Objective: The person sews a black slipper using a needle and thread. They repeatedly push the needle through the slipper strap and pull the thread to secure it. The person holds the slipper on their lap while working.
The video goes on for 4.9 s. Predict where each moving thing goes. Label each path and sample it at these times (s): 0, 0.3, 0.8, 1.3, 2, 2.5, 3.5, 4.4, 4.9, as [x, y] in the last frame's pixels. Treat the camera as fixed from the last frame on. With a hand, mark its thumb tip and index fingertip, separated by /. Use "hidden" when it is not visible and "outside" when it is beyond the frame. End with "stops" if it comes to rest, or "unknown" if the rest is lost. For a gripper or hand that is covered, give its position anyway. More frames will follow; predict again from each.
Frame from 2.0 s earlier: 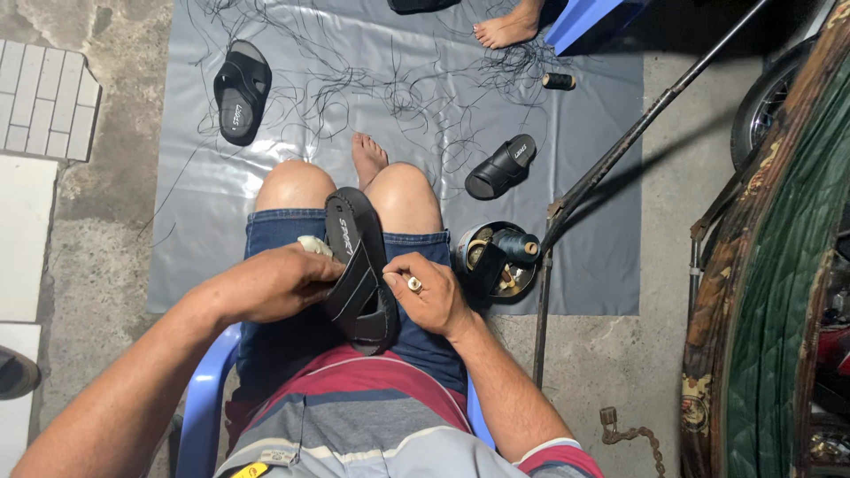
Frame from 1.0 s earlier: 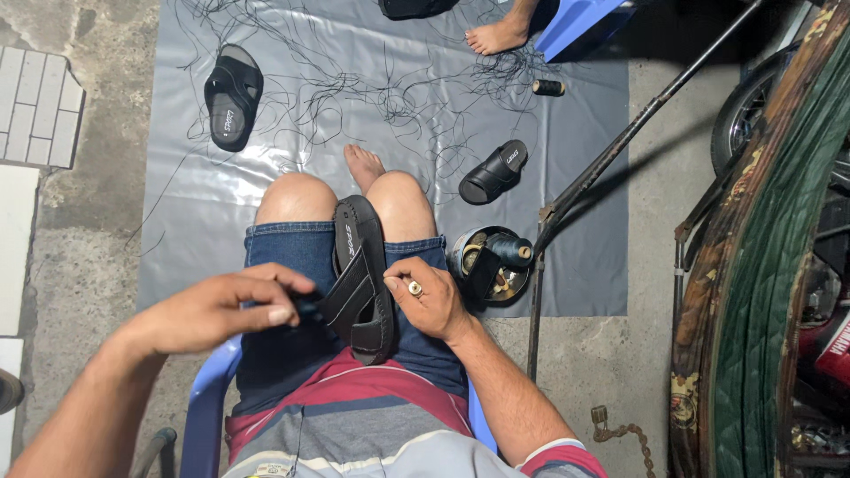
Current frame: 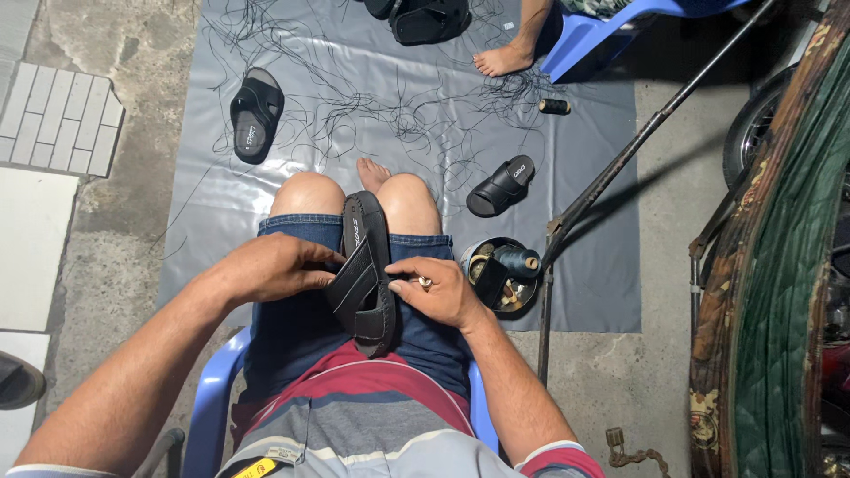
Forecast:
black cross-strap slipper: [364, 275] [362, 266] [358, 261] [358, 261] [356, 259] [355, 261] [356, 262] [344, 250] [346, 251]
brass-handled sewing awl: [424, 281] [424, 277] [425, 280] [404, 277] [373, 272] [371, 272] hidden hidden hidden
left hand: [341, 280]/[341, 264] [340, 265]/[343, 253] [300, 253]/[310, 246] [309, 277]/[309, 242] [333, 279]/[331, 270] [330, 275]/[328, 268] [368, 320]/[376, 312] [326, 298]/[341, 277] [347, 304]/[348, 271]
right hand: [394, 281]/[389, 269] [394, 275]/[388, 270] [395, 281]/[390, 275] [429, 284]/[405, 268] [391, 269]/[375, 268] [396, 271]/[375, 271] [410, 280]/[390, 279] [397, 280]/[379, 271] [394, 272]/[376, 269]

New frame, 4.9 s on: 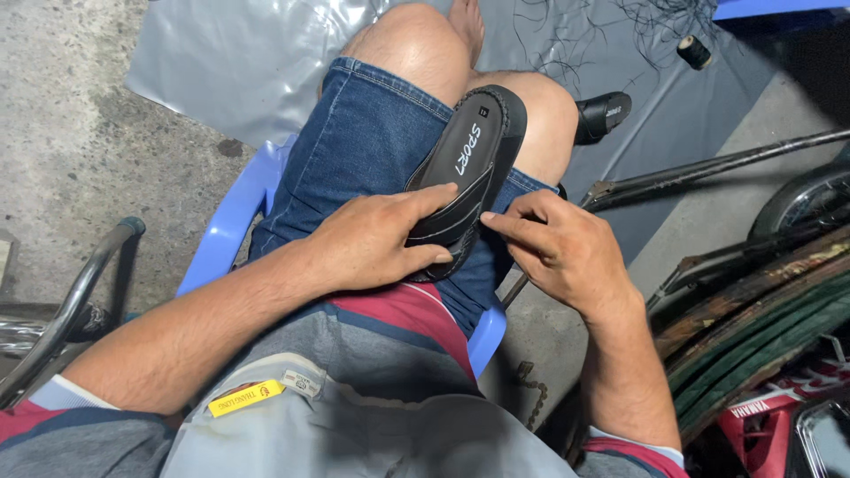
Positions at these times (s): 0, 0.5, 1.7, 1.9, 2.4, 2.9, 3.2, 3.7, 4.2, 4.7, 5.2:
black cross-strap slipper: [465, 182] [472, 187] [486, 218] [487, 220] [485, 216] [475, 188] [462, 187] [467, 198] [468, 191] [467, 190] [469, 181]
brass-handled sewing awl: hidden hidden hidden hidden hidden hidden hidden [529, 244] [487, 224] [481, 220] hidden
left hand: [444, 254]/[454, 207] [439, 243]/[471, 189] [460, 297]/[469, 292] [462, 296]/[473, 287] [454, 297]/[471, 278] [423, 218]/[434, 214] [427, 224]/[427, 210] [450, 224]/[426, 218] [440, 210]/[427, 213] [438, 210]/[429, 212] [461, 255]/[452, 246]
right hand: [506, 233]/[488, 221] [501, 231]/[485, 223] [513, 253]/[522, 252] [511, 253]/[520, 252] [516, 257]/[512, 258] [506, 255]/[497, 229] [506, 248]/[486, 220] [550, 267]/[535, 237] [511, 239]/[491, 222] [509, 239]/[485, 219] [501, 244]/[480, 222]

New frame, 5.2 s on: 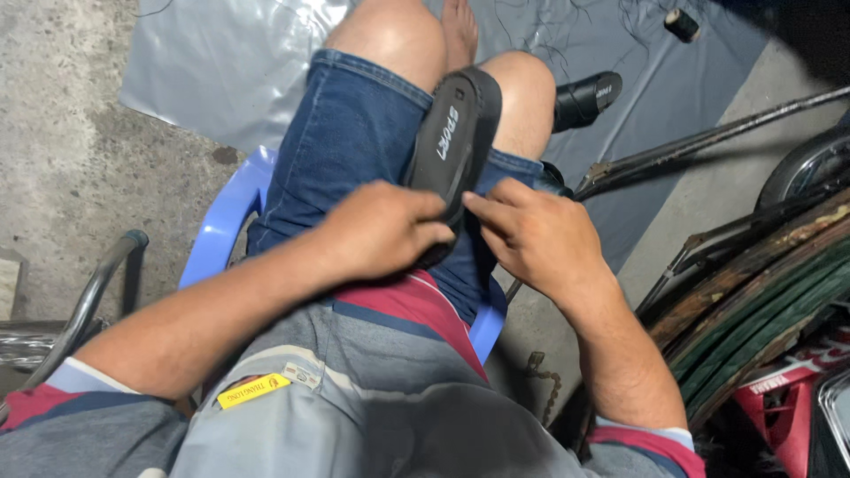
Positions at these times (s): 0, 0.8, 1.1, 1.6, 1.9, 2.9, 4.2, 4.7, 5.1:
black cross-strap slipper: [449, 162] [444, 164] [440, 165] [462, 182] [465, 180] [463, 158] [475, 148] [467, 176] [460, 177]
brass-handled sewing awl: hidden hidden hidden hidden hidden hidden [508, 228] [522, 244] [516, 235]
black sewing thread: hidden hidden hidden hidden hidden [450, 162] hidden [505, 228] [481, 212]
left hand: [447, 235]/[438, 228] [422, 243]/[446, 231] [422, 242]/[440, 235] [448, 262]/[465, 235] [455, 267]/[466, 232] [443, 162]/[453, 160] [491, 228]/[505, 211] [458, 234]/[459, 227] [443, 230]/[447, 226]
right hand: [487, 223]/[464, 202] [484, 210]/[471, 207] [468, 212]/[460, 210] [486, 216]/[491, 217] [487, 214]/[493, 219] [481, 209]/[478, 197] [539, 268]/[521, 226] [499, 231]/[498, 226] [489, 235]/[485, 227]

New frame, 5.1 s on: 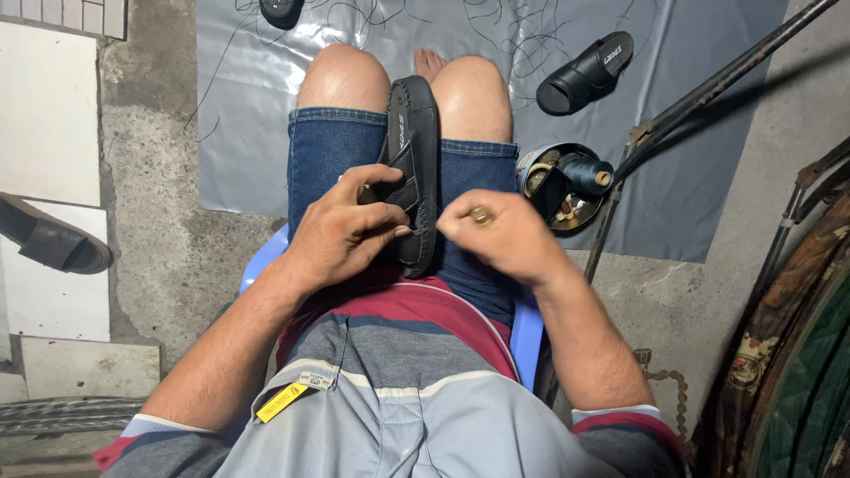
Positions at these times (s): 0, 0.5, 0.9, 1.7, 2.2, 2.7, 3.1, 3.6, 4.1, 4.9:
black cross-strap slipper: [412, 177] [406, 178] [406, 178] [403, 178] [402, 183] [405, 193] [385, 210] [423, 244] [425, 234] [413, 205]
brass-handled sewing awl: [479, 214] [549, 182] [471, 192] [479, 201] [478, 210] [413, 85] [476, 172] [555, 245] [560, 233] [571, 242]
black sewing thread: [415, 199] [338, 181] [249, 161] [431, 196] hidden hidden hidden hidden hidden hidden
left hand: [402, 227]/[404, 223] [337, 210]/[358, 181] [180, 147]/[189, 156] [368, 192]/[386, 166] [342, 176]/[365, 154] [114, 205]/[147, 232] [350, 283]/[325, 193] [401, 320]/[393, 260] [388, 299]/[408, 290] [361, 220]/[381, 225]
right hand: [452, 221]/[448, 215] [542, 177]/[549, 146] [447, 182]/[447, 178] [443, 189]/[440, 185] [446, 201]/[442, 197] [390, 106]/[411, 68] [414, 180]/[411, 124] [518, 240]/[543, 198] [522, 228]/[547, 188] [525, 242]/[546, 180]

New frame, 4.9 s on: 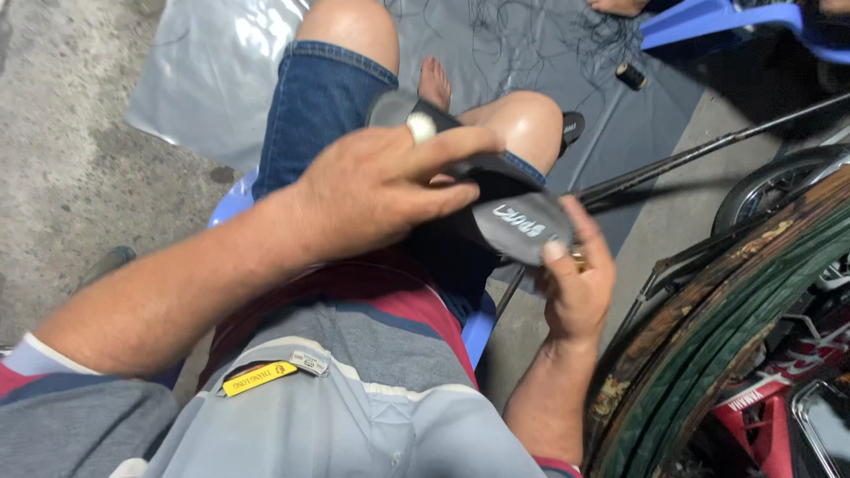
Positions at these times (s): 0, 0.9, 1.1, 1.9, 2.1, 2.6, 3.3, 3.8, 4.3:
black cross-strap slipper: [475, 186] [704, 92] [807, 160] [425, 166] [328, 215] [431, 238] [487, 202] stops
brass-handled sewing awl: [578, 258] [600, 272] [634, 294] [519, 284] [454, 281] [550, 212] [576, 150] stops
black sewing thread: hidden hidden hidden [444, 336] [360, 322] [522, 202] [469, 185] [471, 171] [535, 114]
left hand: [443, 183]/[467, 192] [544, 293]/[588, 278] [588, 330]/[634, 342] [430, 423]/[458, 414] [393, 430]/[426, 427] [382, 237]/[398, 226] [433, 195]/[443, 194] [423, 168]/[427, 184] [422, 152]/[432, 151]
right hand: [545, 248]/[563, 203] [576, 229]/[610, 197] [621, 251]/[637, 242] [477, 274]/[473, 267] [407, 293]/[422, 299] [503, 248]/[512, 230] [533, 149]/[537, 139] [542, 145]/[537, 138] [537, 141]/[536, 136]

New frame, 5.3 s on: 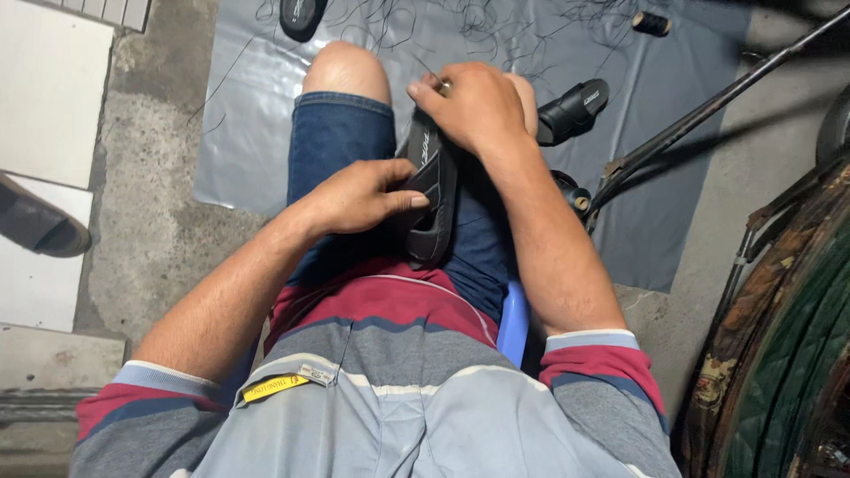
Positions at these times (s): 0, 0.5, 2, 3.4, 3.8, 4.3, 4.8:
black cross-strap slipper: [429, 186] [420, 182] [428, 183] [434, 167] stops
brass-handled sewing awl: [442, 86] [474, 219] [636, 255] hidden [454, 182] [447, 177] [444, 179]
left hand: [423, 204]/[410, 202] [413, 197]/[409, 182] [213, 201]/[201, 196] [415, 195]/[412, 147] [429, 193]/[419, 169] [422, 193]/[397, 183] [422, 193]/[398, 184]
right hand: [416, 90]/[432, 95] [445, 211]/[448, 194] [613, 247]/[608, 249] [490, 170]/[468, 149] [481, 185]/[456, 176] [478, 181]/[449, 172] [476, 183]/[447, 172]

